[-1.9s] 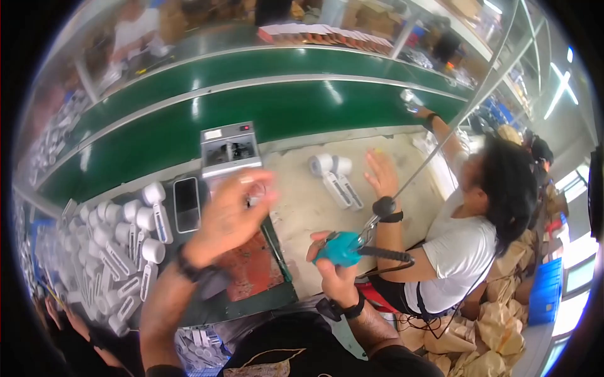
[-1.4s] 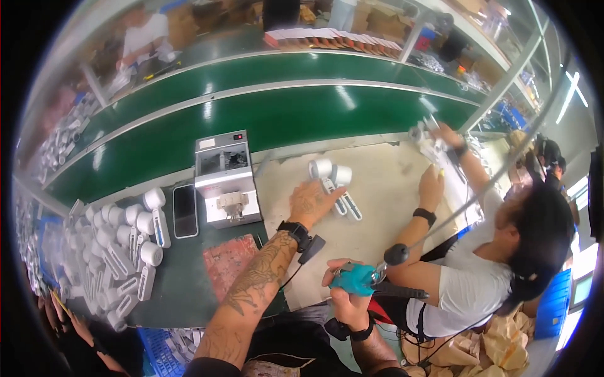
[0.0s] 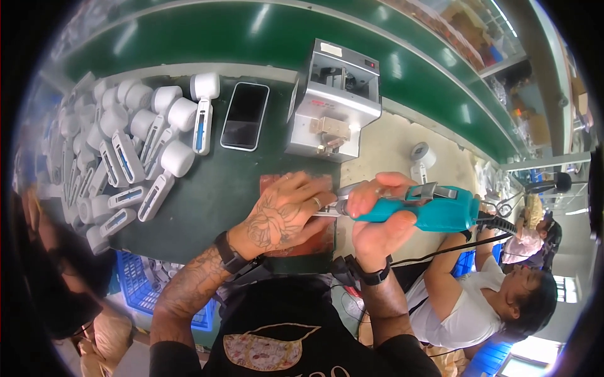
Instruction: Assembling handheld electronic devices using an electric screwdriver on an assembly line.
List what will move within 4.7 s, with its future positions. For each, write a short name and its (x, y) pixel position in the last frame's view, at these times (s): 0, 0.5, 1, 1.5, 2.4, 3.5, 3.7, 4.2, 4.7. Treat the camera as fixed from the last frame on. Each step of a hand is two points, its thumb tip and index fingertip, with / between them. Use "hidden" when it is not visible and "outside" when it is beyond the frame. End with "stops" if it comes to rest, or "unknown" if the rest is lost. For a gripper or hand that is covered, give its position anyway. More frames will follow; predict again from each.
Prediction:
teal electric screwdriver: (421, 209) (420, 211) (425, 199) (401, 107) (406, 175) (433, 165) (427, 199) (409, 199) (417, 189)
left hand: (322, 222)/(328, 200) (319, 223)/(319, 205) (327, 219)/(331, 200) (325, 215)/(329, 189) (326, 216)/(331, 188) (316, 206)/(329, 183) (320, 207)/(327, 185) (320, 211)/(325, 190) (317, 214)/(327, 192)
right hand: (414, 226)/(381, 173) (407, 230)/(374, 173) (412, 220)/(377, 170) (376, 101)/(358, 98) (380, 178)/(364, 164) (392, 154)/(374, 145) (397, 201)/(378, 170) (379, 202)/(365, 185) (387, 194)/(376, 178)

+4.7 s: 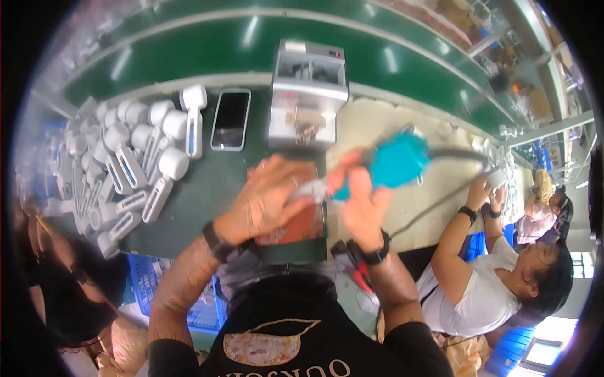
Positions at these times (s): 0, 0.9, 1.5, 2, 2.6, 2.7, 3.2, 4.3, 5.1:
teal electric screwdriver: (389, 164) (407, 173) (418, 210) (421, 244) (438, 243) (434, 237) (396, 197) (352, 110) (369, 155)
white handheld fan: (313, 190) (145, 203) (53, 182) hidden hidden hidden hidden hidden hidden
white handheld fan: (408, 146) (408, 146) (408, 146) (408, 146) (404, 161) (403, 169) (319, 189) (306, 196) (307, 197)
left hand: (303, 204)/(309, 182) (156, 224)/(152, 212) (59, 176)/(50, 184) (374, 167)/(366, 157) (407, 166)/(395, 156) (403, 174)/(391, 164) (313, 206)/(312, 187) stops
right hand: (357, 172)/(348, 160) (389, 174)/(377, 155) (401, 203)/(391, 195) (402, 250)/(400, 216) (423, 252)/(421, 218) (421, 242)/(419, 210) (377, 206)/(369, 178) (325, 112)/(315, 114) (338, 164)/(328, 160)

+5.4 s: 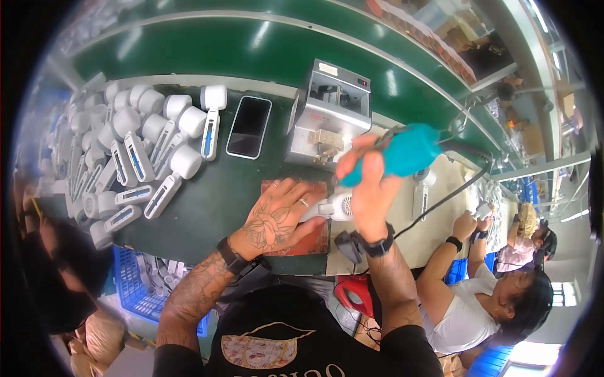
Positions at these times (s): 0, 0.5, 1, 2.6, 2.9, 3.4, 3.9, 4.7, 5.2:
teal electric screwdriver: (398, 155) (386, 151) (404, 196) (420, 221) (417, 225) (422, 227) (419, 232) (428, 271) (443, 277)
white handheld fan: (327, 208) (322, 211) (326, 207) (51, 177) (53, 156) (43, 178) (43, 178) hidden hidden
left hand: (318, 221)/(322, 197) (313, 218)/(322, 196) (316, 215)/(326, 192) (57, 180)/(52, 181) (60, 156)/(52, 160) (70, 200)/(57, 196) (106, 216)/(85, 211) (402, 207)/(402, 186) (426, 204)/(412, 189)
right hand: (365, 151)/(353, 143) (361, 147)/(349, 141) (380, 207)/(359, 181) (404, 209)/(395, 200) (407, 214)/(393, 203) (409, 217)/(395, 204) (413, 224)/(401, 205) (418, 263)/(412, 236) (424, 287)/(414, 255)

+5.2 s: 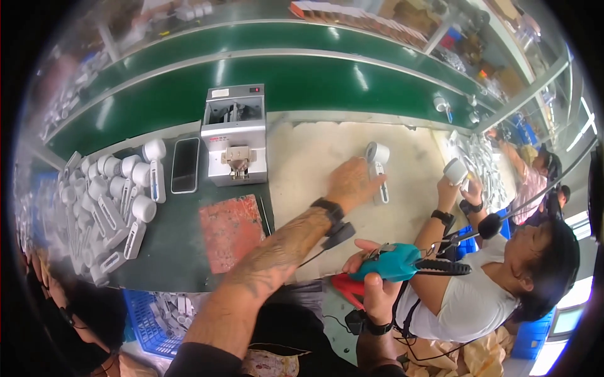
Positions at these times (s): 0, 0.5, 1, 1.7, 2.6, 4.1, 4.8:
teal electric screwdriver: (389, 263) (388, 238) (318, 220) (267, 178) stops
white handheld fan: (377, 171) (345, 192) (258, 226) (250, 238) (253, 236) (238, 239) (239, 244)
white fan handle cover: hidden hidden hidden (271, 260) (280, 250) (274, 258) (277, 251)
left hand: (387, 183)/(368, 173) (338, 201)/(332, 188) (257, 239)/(254, 222) (256, 242)/(265, 231) (259, 232)/(276, 223) (237, 243)/(260, 236) (255, 254)/(263, 237)
right hand: (374, 279)/(367, 244) (371, 247)/(366, 217) (309, 234)/(290, 205) (313, 235)/(331, 216) (254, 264)/(262, 235) (267, 257)/(267, 246) (270, 260)/(277, 224)

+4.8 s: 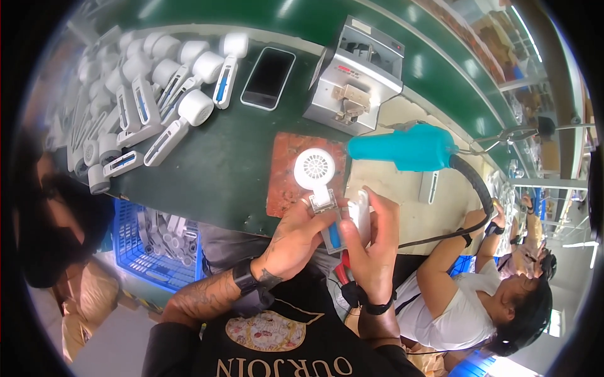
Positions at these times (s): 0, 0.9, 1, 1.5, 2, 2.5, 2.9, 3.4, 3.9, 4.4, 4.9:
teal electric screwdriver: (404, 148) (404, 148) (404, 148) (404, 148) (404, 148) (404, 148) (404, 148) (404, 148) (404, 148) (404, 148) (399, 170)
white handheld fan: (322, 195) (325, 188) (309, 185) (313, 180) (289, 157) (288, 155) (250, 171) (255, 182) (259, 183) (259, 157) (321, 170)
white fan handle cover: (360, 218) (333, 214) (333, 214) (329, 218) (309, 191) (290, 201) (273, 210) (282, 218) (287, 222) hidden hidden
left hand: (332, 211)/(340, 195) (316, 197)/(334, 188) (319, 205)/(328, 189) (327, 188)/(337, 176) (300, 175)/(315, 157) (301, 179)/(315, 160) (257, 189)/(281, 165) (238, 187)/(267, 161) (250, 195)/(274, 169) (271, 188)/(264, 167) (306, 181)/(314, 171)
right hand: (347, 224)/(371, 190) (320, 218)/(345, 183) (317, 222)/(336, 185) (311, 218)/(337, 175) (326, 206)/(316, 214) (328, 205)/(317, 206) (286, 239)/(296, 213) (277, 244)/(289, 230) (279, 242)/(288, 228) (361, 155)/(412, 141) (381, 169)/(386, 154)

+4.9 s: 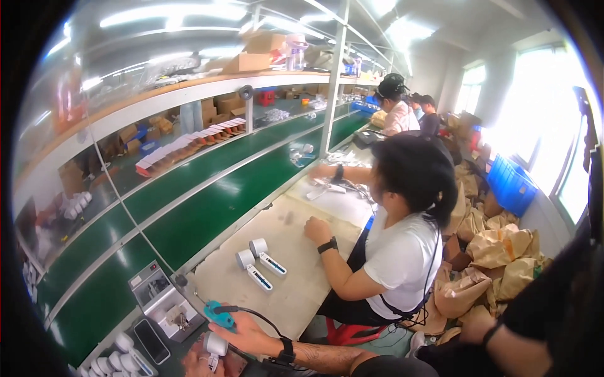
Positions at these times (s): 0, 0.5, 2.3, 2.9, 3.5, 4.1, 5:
teal electric screwdriver: (220, 316) (229, 323) (229, 322) (233, 312) stops
white handheld fan: (214, 352) (213, 360) (227, 352) (228, 350) stops
right hand: (214, 328)/(211, 316) (223, 336)/(221, 321) (226, 334)/(225, 320) (229, 324)/(229, 319) (227, 321)/(229, 309) (226, 323)/(227, 305) (224, 321)/(225, 307)

